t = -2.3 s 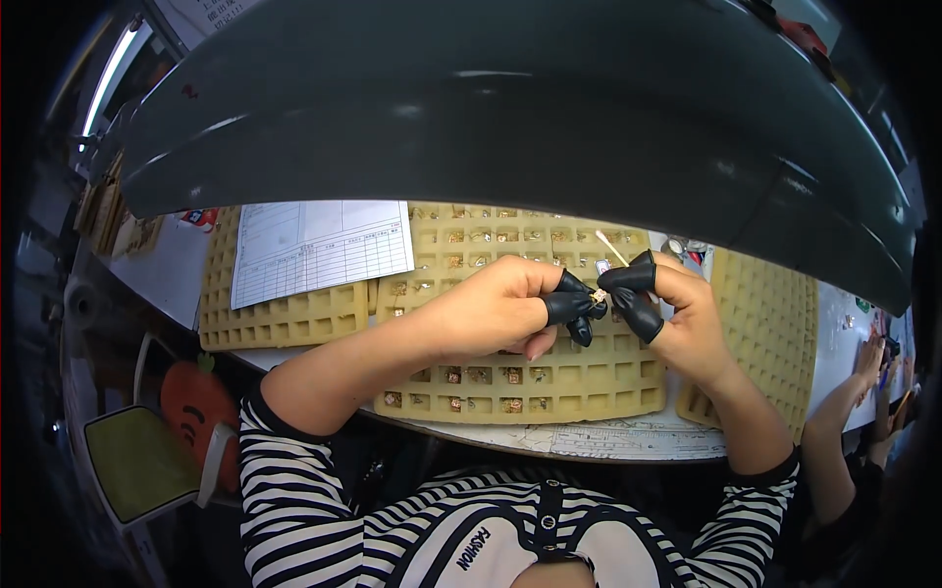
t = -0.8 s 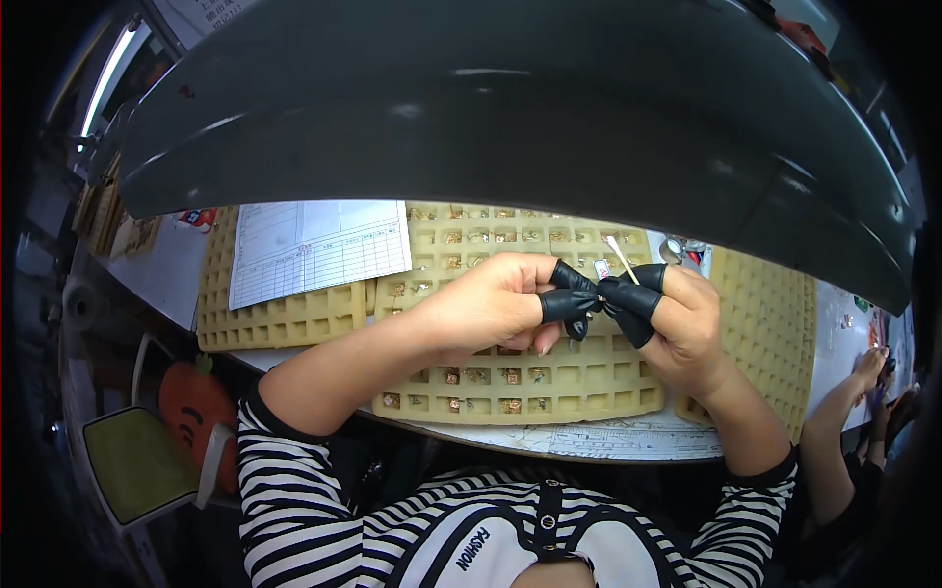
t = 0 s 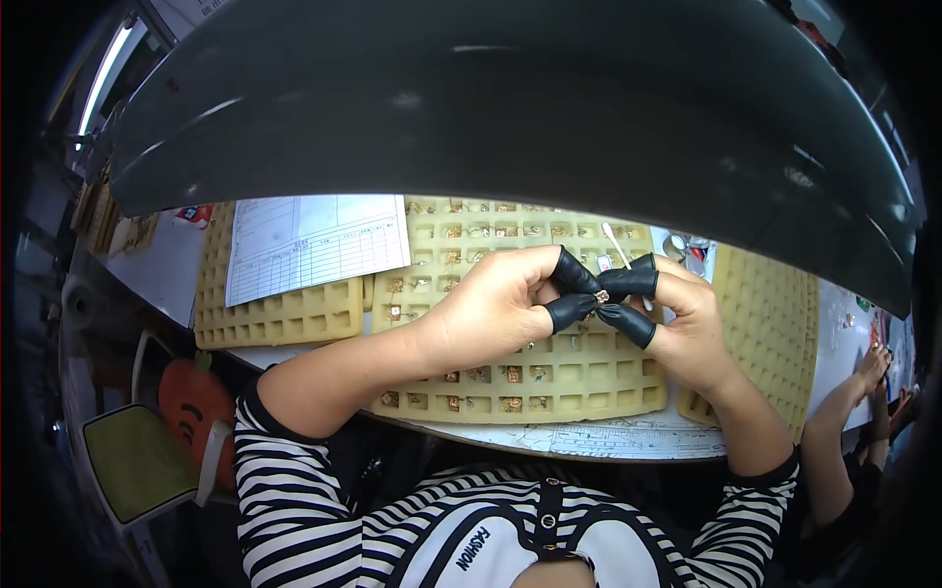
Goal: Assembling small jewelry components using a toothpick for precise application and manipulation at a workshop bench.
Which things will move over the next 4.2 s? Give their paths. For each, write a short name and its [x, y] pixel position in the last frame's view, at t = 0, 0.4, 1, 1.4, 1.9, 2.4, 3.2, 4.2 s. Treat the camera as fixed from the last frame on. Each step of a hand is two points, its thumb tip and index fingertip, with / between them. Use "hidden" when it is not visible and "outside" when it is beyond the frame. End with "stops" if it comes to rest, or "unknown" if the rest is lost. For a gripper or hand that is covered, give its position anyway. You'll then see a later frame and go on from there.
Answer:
gold chain with square pendant: [602, 295] [602, 295] [604, 300] [638, 269] [596, 304] [598, 307] [608, 292] [615, 283]
wooden cotton swab: [620, 250] [618, 252] [619, 253] [640, 243] [666, 232] [609, 265] [623, 259] [642, 249]
left hand: [573, 309]/[581, 300] [582, 309]/[587, 302] [586, 316]/[591, 311] [585, 307]/[596, 316] [579, 302]/[588, 320] [558, 314]/[578, 325] [578, 275]/[586, 297] [571, 292]/[577, 283]
right hand: [611, 316]/[604, 290] [609, 316]/[604, 291] [621, 305]/[613, 285] [704, 237]/[692, 234] [682, 276]/[672, 274] [616, 314]/[603, 299] [629, 304]/[619, 291] [653, 292]/[643, 271]

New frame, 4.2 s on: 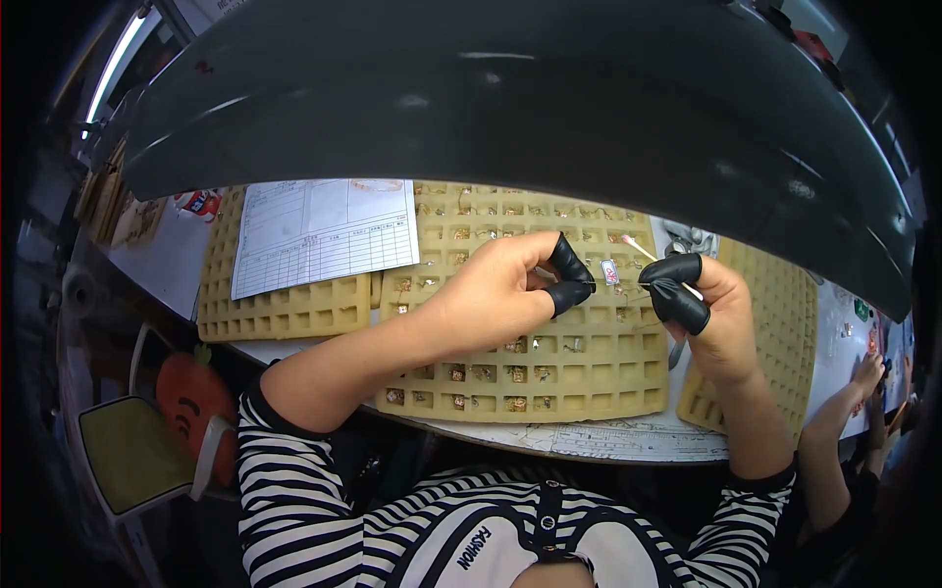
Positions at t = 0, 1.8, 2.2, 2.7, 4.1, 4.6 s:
gold chain with square pendant: [618, 285] [607, 309] [621, 299] [619, 307] [596, 297] [597, 297]
wooden cotton swab: [645, 253] [633, 270] [660, 236] [666, 228] [621, 304] [622, 303]
left hand: [575, 293]/[581, 285] [587, 286]/[606, 298] [587, 311]/[600, 322] [596, 338]/[602, 338] [593, 298]/[599, 311] [594, 297]/[602, 309]
right hand: [656, 294]/[646, 274] [629, 313]/[630, 300] [648, 284]/[645, 262] [655, 277]/[651, 260] [644, 318]/[639, 304] [639, 317]/[637, 302]

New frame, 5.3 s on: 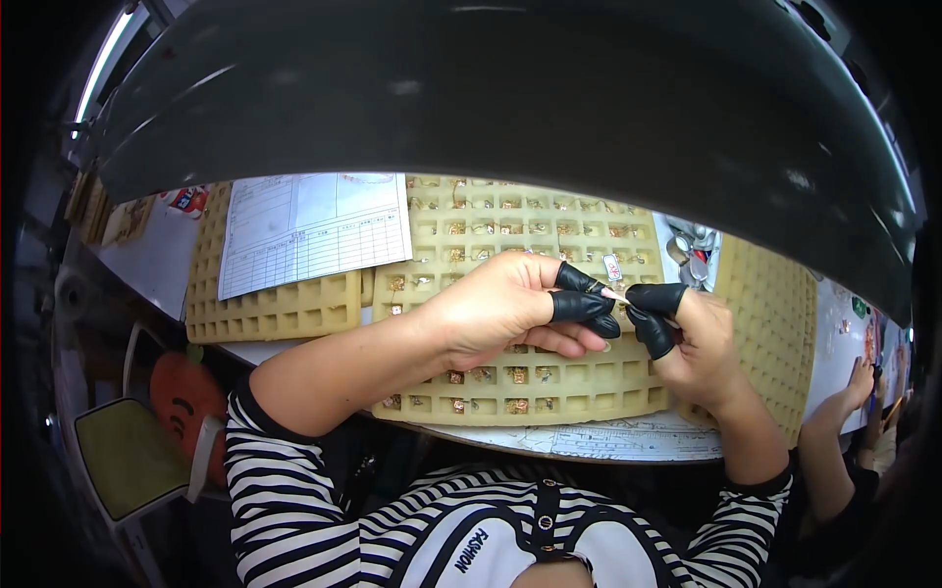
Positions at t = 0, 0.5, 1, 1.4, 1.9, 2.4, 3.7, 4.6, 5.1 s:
gold chain with square pendant: [601, 293] [605, 296] [606, 297] [608, 301] [608, 303] stops
wooden cotton swab: [626, 300] [631, 289] [632, 295] [627, 256] [631, 265] hidden [643, 293] [639, 269] [640, 270]
left hand: [594, 295]/[606, 302] [590, 295]/[604, 302] [594, 294]/[604, 304] [589, 304]/[600, 310] [582, 311]/[592, 317] [591, 304]/[600, 318] [577, 311]/[598, 315] [583, 305]/[593, 310] [585, 309]/[594, 308]
right hand: [644, 312]/[642, 296] [646, 308]/[644, 292] [648, 311]/[645, 293] [664, 310]/[629, 279] [633, 318]/[621, 300] [666, 312]/[649, 261] [677, 307]/[650, 287] [636, 314]/[632, 299] [637, 317]/[634, 303]

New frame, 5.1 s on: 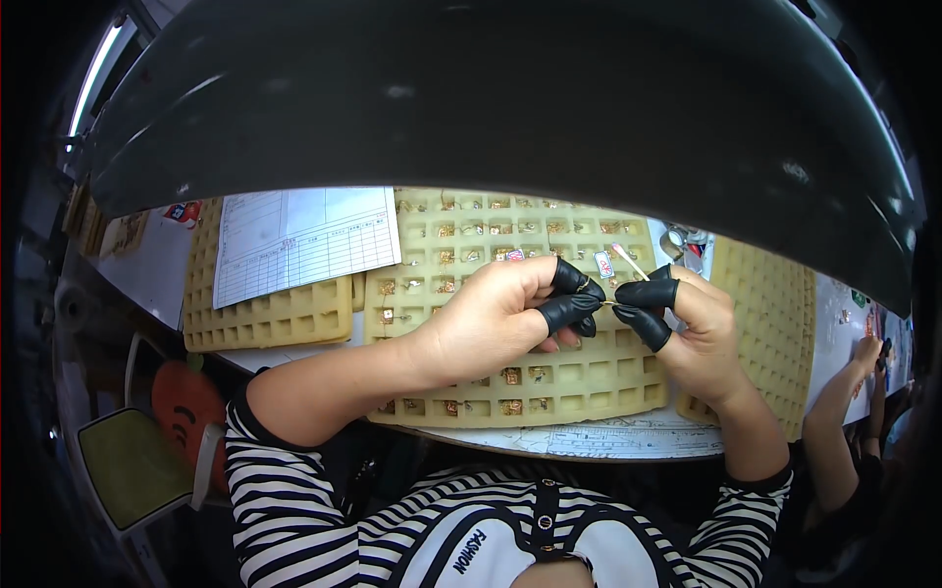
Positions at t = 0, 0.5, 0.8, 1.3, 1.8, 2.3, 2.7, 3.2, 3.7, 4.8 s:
gold chain with square pendant: [608, 303] [608, 301] [607, 307] [605, 304] [605, 303] [606, 304] [604, 305] [586, 303] [548, 284] [579, 297]
metal folding jeweler's loupe: [673, 245] [673, 245] [673, 245] [673, 245] [673, 245] [673, 245] [673, 245] [680, 229] [684, 216] [631, 339]
left hand: [578, 306]/[588, 305] [579, 304]/[590, 306] [573, 319]/[595, 322] [590, 323]/[597, 326] [585, 313]/[594, 326] [581, 317]/[592, 323] [576, 320]/[590, 318] [573, 318]/[583, 318] [541, 292]/[542, 288] [580, 326]/[590, 318]
right hand: [632, 313]/[628, 299] [632, 312]/[626, 297] [631, 315]/[622, 297] [627, 315]/[617, 297] [629, 313]/[621, 297] [629, 314]/[621, 298] [630, 315]/[620, 298] [696, 271]/[689, 273] [668, 260]/[669, 254] [626, 343]/[647, 329]

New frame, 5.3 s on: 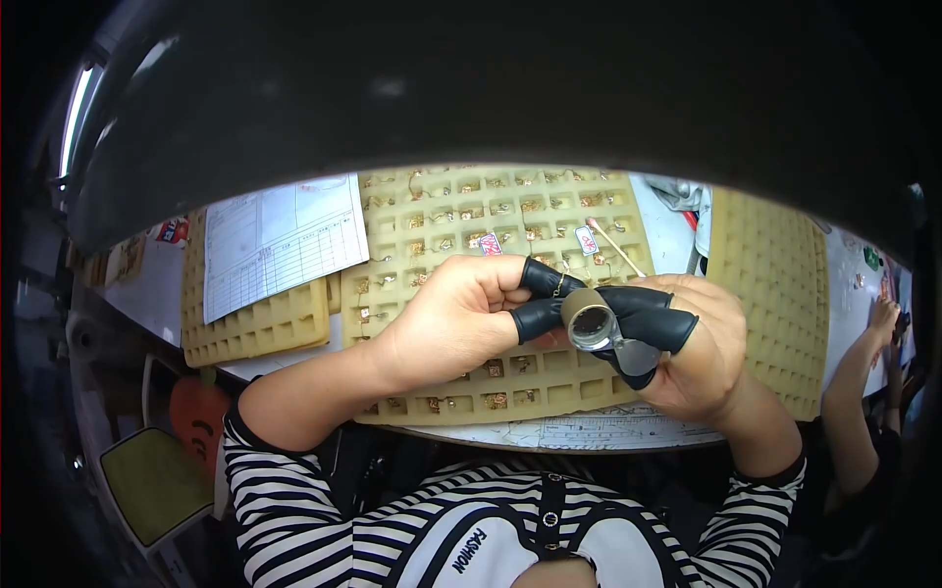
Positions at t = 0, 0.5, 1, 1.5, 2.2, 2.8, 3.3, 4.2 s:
gold chain with square pendant: [559, 285] [561, 284] [560, 284] [562, 284] [563, 285] [568, 290] [576, 289] [568, 326]
metal folding jeweler's loupe: [606, 332] [608, 334] [608, 335] [606, 334] [607, 336] [628, 301] [663, 232] [660, 237]
left hand: [562, 318]/[579, 304] [559, 316]/[579, 306] [562, 318]/[579, 306] [565, 312]/[581, 312] [563, 319]/[581, 314] [564, 311]/[580, 311] [566, 308]/[585, 305] [537, 339]/[559, 336]
right hand: [611, 335]/[629, 318] [616, 335]/[626, 317] [616, 334]/[626, 317] [617, 334]/[627, 315] [616, 336]/[625, 317] [643, 307]/[651, 287] [702, 257]/[700, 234] [589, 346]/[575, 316]

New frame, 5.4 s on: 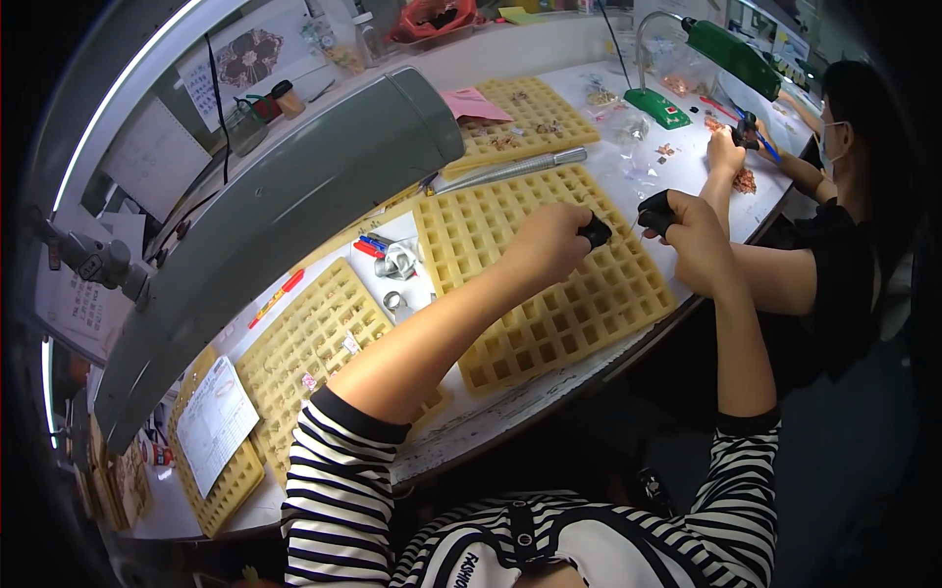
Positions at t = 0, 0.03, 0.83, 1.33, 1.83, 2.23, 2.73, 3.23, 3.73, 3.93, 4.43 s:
gold chain with square pendant: [624, 226] [623, 226] [474, 278] [366, 318] [341, 358] [332, 368] [332, 366] hidden hidden hidden hidden
gold chain with square pendant: hidden hidden hidden hidden hidden hidden hidden hidden [337, 341] [337, 355] [349, 369]
left hand: [582, 244]/[587, 241] [584, 243]/[588, 239] [562, 242]/[567, 234] [322, 332]/[323, 321] [325, 385]/[318, 383] [312, 393]/[309, 387] [314, 388]/[309, 384] [303, 381]/[300, 375] [312, 364]/[312, 352] [323, 375]/[326, 345] [345, 398]/[357, 400]
right hand: [659, 227]/[652, 224] [658, 226]/[651, 223] [656, 233]/[647, 224] [441, 317]/[426, 313] [389, 339]/[375, 340] [368, 341]/[359, 343] [363, 350]/[359, 351] [367, 348]/[361, 345] [364, 349]/[358, 343] [349, 354]/[352, 345] [359, 356]/[348, 350]

